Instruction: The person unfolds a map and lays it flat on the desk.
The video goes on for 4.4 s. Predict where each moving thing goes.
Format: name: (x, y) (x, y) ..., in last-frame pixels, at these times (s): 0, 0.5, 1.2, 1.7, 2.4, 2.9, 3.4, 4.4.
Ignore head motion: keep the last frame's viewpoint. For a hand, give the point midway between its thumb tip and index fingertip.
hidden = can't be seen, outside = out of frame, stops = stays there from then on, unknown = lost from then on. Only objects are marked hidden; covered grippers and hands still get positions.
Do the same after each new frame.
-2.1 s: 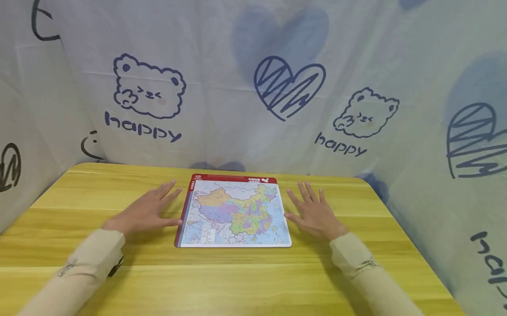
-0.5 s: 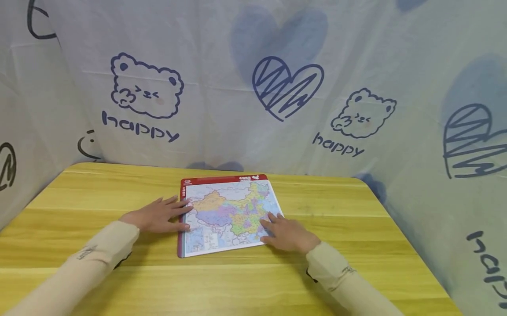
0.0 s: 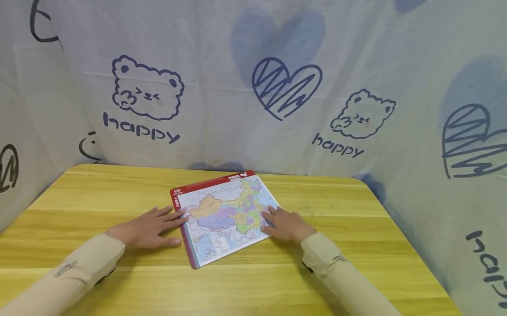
foldable map with red border: (228, 217) (225, 222) (227, 224) (234, 224) (228, 219) (219, 210) stops
left hand: (187, 226) (184, 246) (200, 269) (205, 229) (200, 215) (190, 215) (187, 227) (184, 229)
right hand: (260, 217) (259, 210) (254, 206) (249, 232) (250, 232) (243, 220) (237, 222) (222, 237)

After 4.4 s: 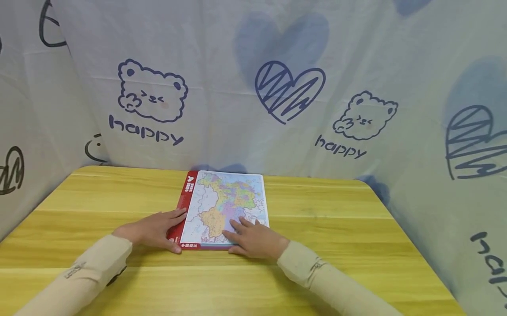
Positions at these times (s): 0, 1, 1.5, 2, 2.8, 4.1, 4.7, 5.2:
foldable map with red border: (221, 210) (225, 207) (227, 201) (234, 197) (245, 193) (247, 192) stops
left hand: (188, 229) (188, 229) (187, 229) (189, 226) (183, 227) (166, 228) (152, 225) (145, 223)
right hand: (226, 238) (230, 226) (236, 211) (246, 200) (277, 185) (307, 176) (317, 177) (326, 181)

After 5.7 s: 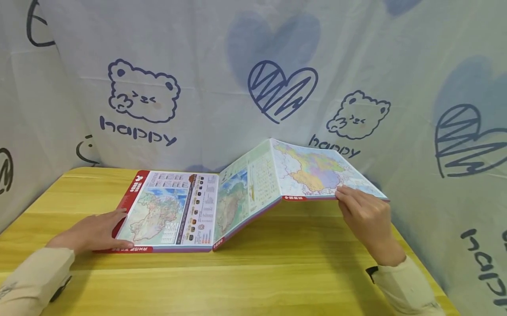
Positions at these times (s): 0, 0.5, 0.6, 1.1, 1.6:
foldable map with red border: (245, 193) (244, 199) (244, 201) (240, 206) (240, 211)
left hand: (136, 226) (124, 225) (122, 225) (116, 225) (120, 234)
right hand: (332, 192) (335, 200) (335, 204) (329, 224) (326, 242)

